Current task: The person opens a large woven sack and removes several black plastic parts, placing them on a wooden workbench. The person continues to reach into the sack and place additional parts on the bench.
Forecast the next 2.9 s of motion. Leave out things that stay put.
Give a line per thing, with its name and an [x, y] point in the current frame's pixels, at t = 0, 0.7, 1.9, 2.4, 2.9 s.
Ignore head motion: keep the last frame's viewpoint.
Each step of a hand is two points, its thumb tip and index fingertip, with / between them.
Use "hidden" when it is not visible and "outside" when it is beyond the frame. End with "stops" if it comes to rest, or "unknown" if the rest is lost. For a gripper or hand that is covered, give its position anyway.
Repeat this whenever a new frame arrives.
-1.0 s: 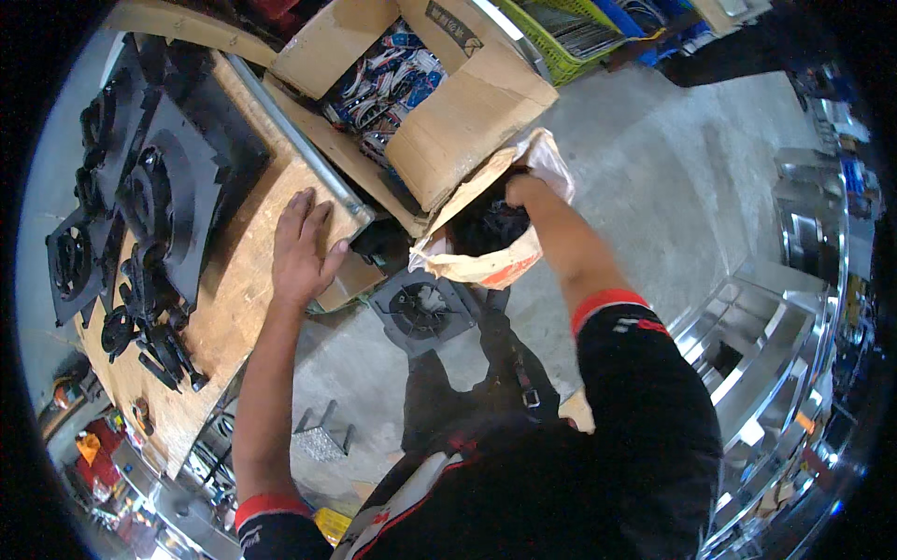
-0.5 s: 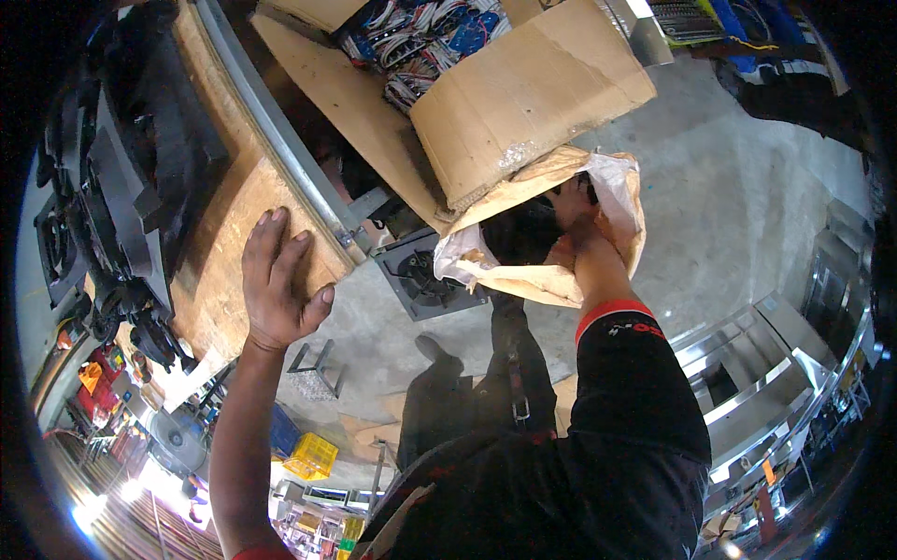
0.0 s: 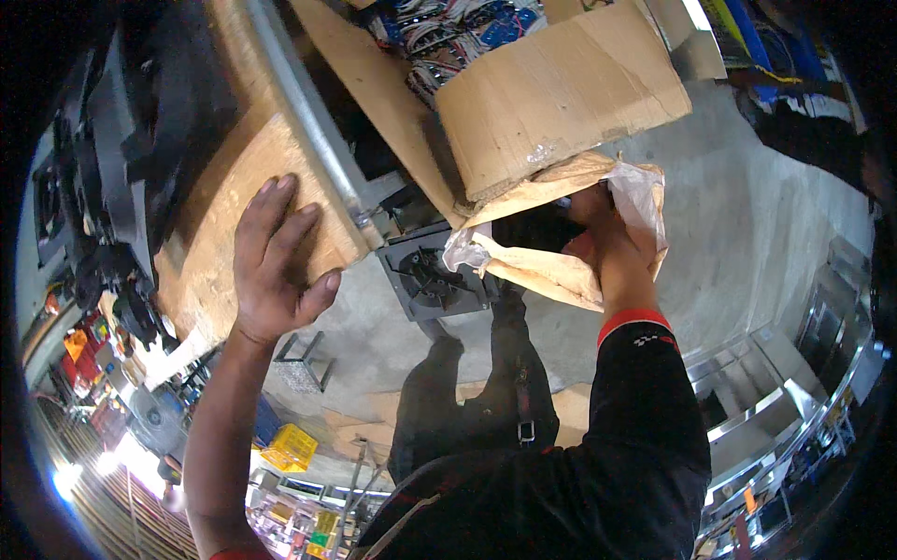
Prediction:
large woven sack: [561, 235] [561, 235] [561, 235] [561, 235] [525, 219]
round black plastic part: hidden [592, 197] [159, 178] [152, 188] [152, 188]
left hand: [335, 269]/[309, 207] [386, 242]/[365, 172] [391, 409]/[395, 409] [254, 358]/[255, 351] [350, 245]/[339, 196]
right hand: [565, 200]/[562, 172] [580, 266]/[583, 244] [107, 280]/[95, 249] [246, 323]/[240, 300] [519, 231]/[527, 209]

